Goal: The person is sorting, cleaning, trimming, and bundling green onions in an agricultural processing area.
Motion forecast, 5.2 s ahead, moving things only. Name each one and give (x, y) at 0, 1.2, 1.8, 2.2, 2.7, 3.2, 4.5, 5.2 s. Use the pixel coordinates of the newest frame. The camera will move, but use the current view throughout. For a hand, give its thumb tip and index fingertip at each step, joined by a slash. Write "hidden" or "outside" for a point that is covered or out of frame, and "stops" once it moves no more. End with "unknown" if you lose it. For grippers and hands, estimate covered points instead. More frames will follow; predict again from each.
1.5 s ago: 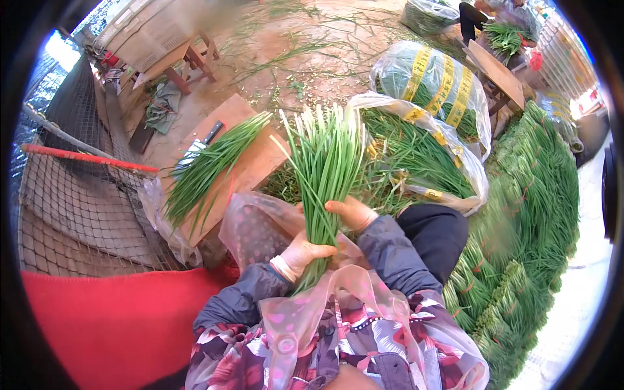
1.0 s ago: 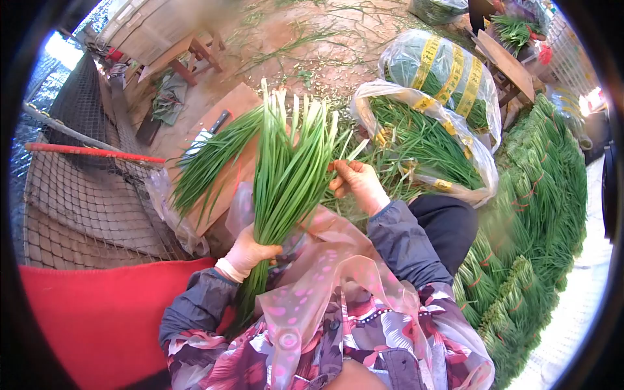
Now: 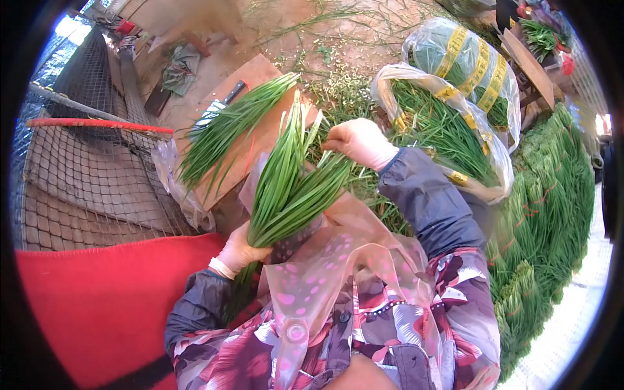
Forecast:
left hand: (270, 247)/(269, 221) (272, 243)/(265, 220) (271, 244)/(272, 217) (269, 243)/(277, 218) (269, 247)/(274, 218) (276, 240)/(271, 216) (274, 240)/(277, 235) (276, 253)/(282, 241)
right hand: (335, 142)/(338, 138) (406, 132)/(412, 126) (340, 183)/(332, 176) (339, 176)/(337, 172) (405, 154)/(413, 142) (335, 186)/(343, 175) (390, 150)/(383, 145) (439, 138)/(445, 140)

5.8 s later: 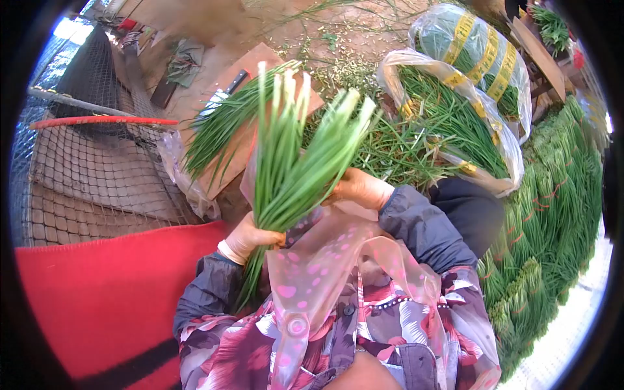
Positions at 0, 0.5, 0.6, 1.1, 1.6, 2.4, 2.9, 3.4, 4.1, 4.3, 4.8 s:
bunch of green onions: (291, 175) (308, 185) (307, 185) (308, 188) (306, 193) (298, 199) (305, 203) (290, 88) (266, 112) (271, 105) (240, 113)
left hand: (280, 237)/(286, 225) (281, 247)/(289, 222) (280, 244)/(283, 218) (275, 243)/(281, 218) (273, 245)/(279, 222) (253, 246)/(253, 224) (258, 238)/(255, 220) (218, 137)/(225, 104) (225, 128)/(224, 104) (230, 119)/(219, 81) (267, 106)/(258, 76)
right hand: (328, 190)/(313, 176) (323, 109)/(330, 111) (311, 129)/(321, 130) (311, 157)/(308, 154) (332, 133)/(332, 123) (409, 133)/(404, 116) (327, 144)/(322, 141) (302, 158)/(295, 161) (280, 92)/(280, 99) (285, 97)/(284, 109) (457, 131)/(457, 118)

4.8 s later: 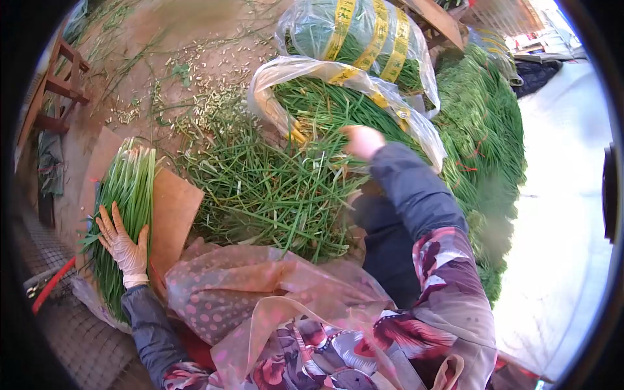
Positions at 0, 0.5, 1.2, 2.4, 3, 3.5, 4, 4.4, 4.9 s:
bunch of green onions: hidden (351, 145) (329, 174) (293, 317) (238, 337) (235, 324) (239, 325) (241, 318) (233, 336)
left hand: (141, 228)/(112, 204) (260, 174)/(254, 153) (284, 164)/(282, 156) (298, 381)/(284, 355) (245, 385)/(232, 363) (228, 367)/(211, 351) (233, 369)/(206, 345) (235, 363)/(215, 339) (239, 385)/(227, 366)
right hand: (366, 145)/(361, 127) (357, 155)/(360, 123) (379, 162)/(383, 130) (385, 164)/(350, 147) (462, 106)/(453, 103) (274, 293)/(244, 267) (254, 283)/(248, 269) (260, 259)/(253, 248) (307, 244)/(296, 204)

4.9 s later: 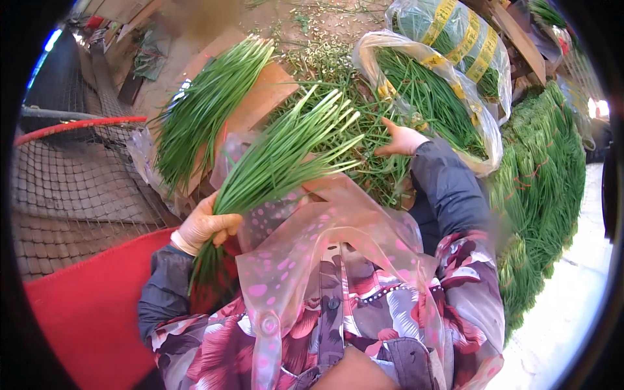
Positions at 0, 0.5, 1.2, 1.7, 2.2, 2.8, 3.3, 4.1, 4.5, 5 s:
bunch of green onions: (273, 164) (296, 161) (287, 158) (293, 146) (302, 158) (297, 175) (290, 175) (353, 125) (332, 128) (315, 145)
left hand: (242, 220)/(245, 200) (268, 220)/(269, 201) (259, 215)/(260, 192) (263, 206)/(264, 183) (267, 219)/(265, 179) (252, 224)/(255, 181) (247, 222)/(253, 183) (327, 208)/(343, 160) (345, 190)/(345, 168) (307, 207)/(311, 184)
right hand: (366, 145)/(368, 117) (350, 116)/(345, 118) (369, 117)/(373, 106) (382, 115)/(390, 109) (411, 108)/(417, 102) (374, 102)/(369, 105) (341, 112)/(336, 117) (359, 120)/(339, 113) (349, 121)/(332, 109) (364, 84)/(362, 81)

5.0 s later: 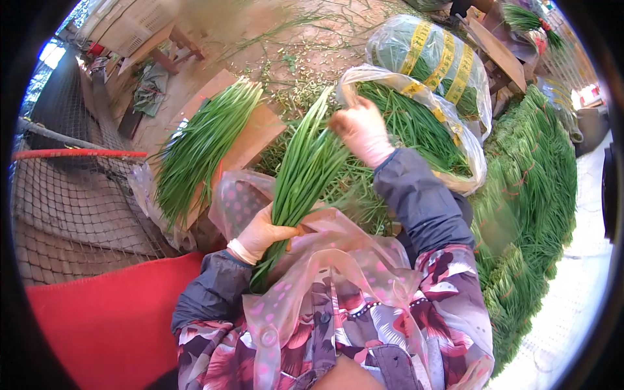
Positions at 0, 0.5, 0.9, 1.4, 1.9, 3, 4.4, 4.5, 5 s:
bunch of green onions: (302, 177) (265, 178) (298, 176) (334, 150) (308, 94) (223, 129) (204, 139) stops
open clear plastic sack with yellow tape: (414, 127) (414, 127) (414, 127) (414, 127) (414, 127) (414, 127) (404, 112) (396, 116) (396, 116)
left hand: (297, 232)/(300, 212) (260, 233)/(262, 221) (286, 231)/(289, 230) (293, 221)/(294, 174) (325, 120)/(263, 70) (210, 118)/(219, 97) (370, 72)/(373, 64) (378, 85)/(382, 73) (376, 122)/(382, 109)
right hand: (345, 119)/(343, 117) (325, 145)/(286, 142) (327, 87)/(302, 61) (406, 6)/outside (265, 34)/(268, 13) (343, 161)/(343, 150) (404, 146)/(407, 129) (404, 145)/(407, 127) (368, 104)/(371, 80)

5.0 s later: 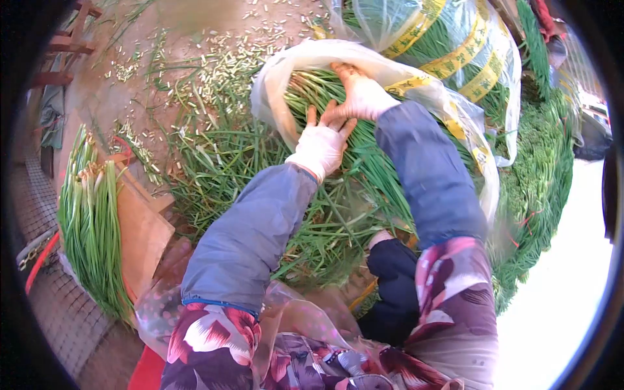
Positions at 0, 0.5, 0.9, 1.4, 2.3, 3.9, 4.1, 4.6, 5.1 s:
bunch of green onions: (356, 132) (377, 129) (423, 158) hidden outside outside outside outside outside
open clear plastic sack with yellow tape: (375, 132) (375, 132) (375, 132) (418, 211) (399, 283) stops
left hand: (341, 146)/(354, 121) (277, 128)/(288, 119) (331, 179)/(325, 150) (300, 356)/(238, 231) outside outside outside outside outside
right hand: (326, 115)/(334, 59) (328, 139)/(321, 100) (440, 169)/(457, 111) unknown

